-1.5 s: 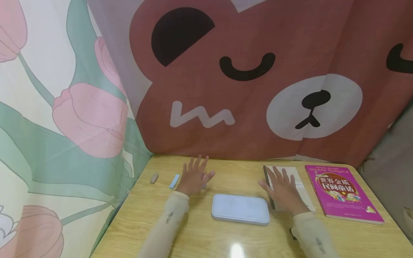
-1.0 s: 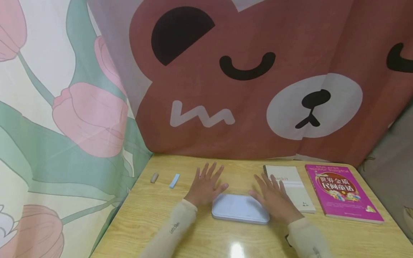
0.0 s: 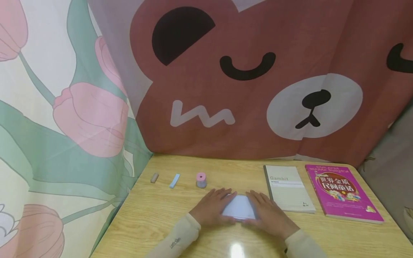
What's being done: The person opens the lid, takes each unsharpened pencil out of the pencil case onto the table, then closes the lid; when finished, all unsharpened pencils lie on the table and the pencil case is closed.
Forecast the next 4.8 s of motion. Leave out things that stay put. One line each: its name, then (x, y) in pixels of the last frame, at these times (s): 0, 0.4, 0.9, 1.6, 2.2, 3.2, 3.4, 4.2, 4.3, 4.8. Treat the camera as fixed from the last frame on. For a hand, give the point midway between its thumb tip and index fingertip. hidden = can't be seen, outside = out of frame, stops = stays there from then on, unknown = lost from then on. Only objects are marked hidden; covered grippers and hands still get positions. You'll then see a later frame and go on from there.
light blue pencil case: (239, 208) (240, 208) (240, 207) (240, 206) (240, 207) (240, 203) (240, 202) (240, 198) stops
left hand: (238, 207) (238, 209) (238, 209) (239, 204) (231, 196) (216, 203) (219, 202) stops
right hand: (246, 206) (247, 208) (247, 208) (246, 206) (249, 197) (249, 183) (250, 179) (256, 171) (257, 171) (251, 195)

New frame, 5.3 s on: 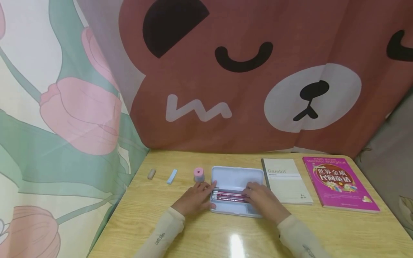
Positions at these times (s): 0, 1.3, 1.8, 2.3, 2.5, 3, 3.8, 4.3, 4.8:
red pencil: hidden (242, 197) (267, 206) (294, 217) (296, 217) (297, 220) (296, 221) stops
right hand: (245, 198) (259, 196) (284, 206) (302, 218) (304, 220) (305, 221) (252, 193) (238, 197) (237, 197)

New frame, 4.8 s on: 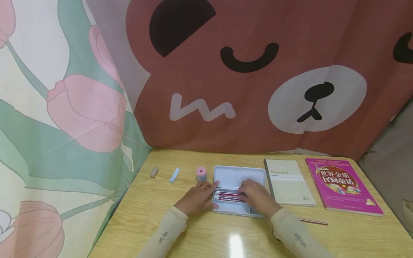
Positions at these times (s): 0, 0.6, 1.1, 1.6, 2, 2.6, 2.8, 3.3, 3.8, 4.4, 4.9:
red pencil: (236, 195) (244, 195) (274, 204) (300, 224) (304, 230) (303, 228) (303, 228) (309, 231) stops
right hand: (239, 197) (246, 197) (274, 205) (295, 226) (300, 230) (300, 228) (300, 228) (276, 207) (249, 198) (243, 200) (243, 199)

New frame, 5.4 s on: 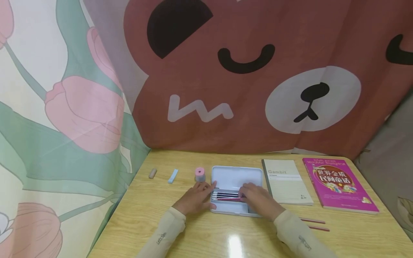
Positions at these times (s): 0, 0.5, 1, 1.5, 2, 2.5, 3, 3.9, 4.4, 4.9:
red pencil: (235, 196) (245, 196) (282, 202) (296, 210) (297, 212) stops
right hand: (243, 199) (252, 195) (285, 203) (300, 213) (299, 215) (296, 213) (271, 198) (244, 199) stops

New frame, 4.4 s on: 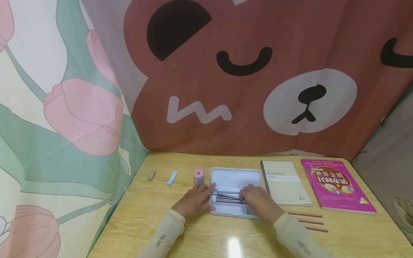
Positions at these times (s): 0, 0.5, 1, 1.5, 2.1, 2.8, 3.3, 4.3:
dark blue pencil: (234, 195) (235, 194) (264, 190) (290, 203) (291, 206) (292, 210) stops
right hand: (244, 201) (245, 198) (273, 193) (300, 207) (300, 210) (300, 210) (295, 207) (247, 198)

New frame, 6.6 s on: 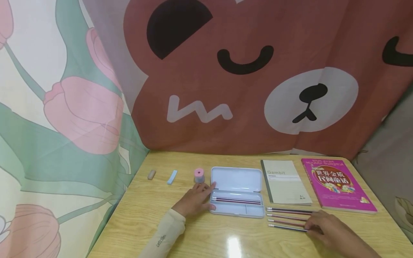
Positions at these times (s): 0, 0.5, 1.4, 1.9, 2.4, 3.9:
dark blue pencil: (236, 199) (236, 199) (236, 199) (235, 199) (235, 199) (279, 207)
right hand: (309, 233) (305, 228) (255, 198) (242, 200) (242, 201) (285, 211)

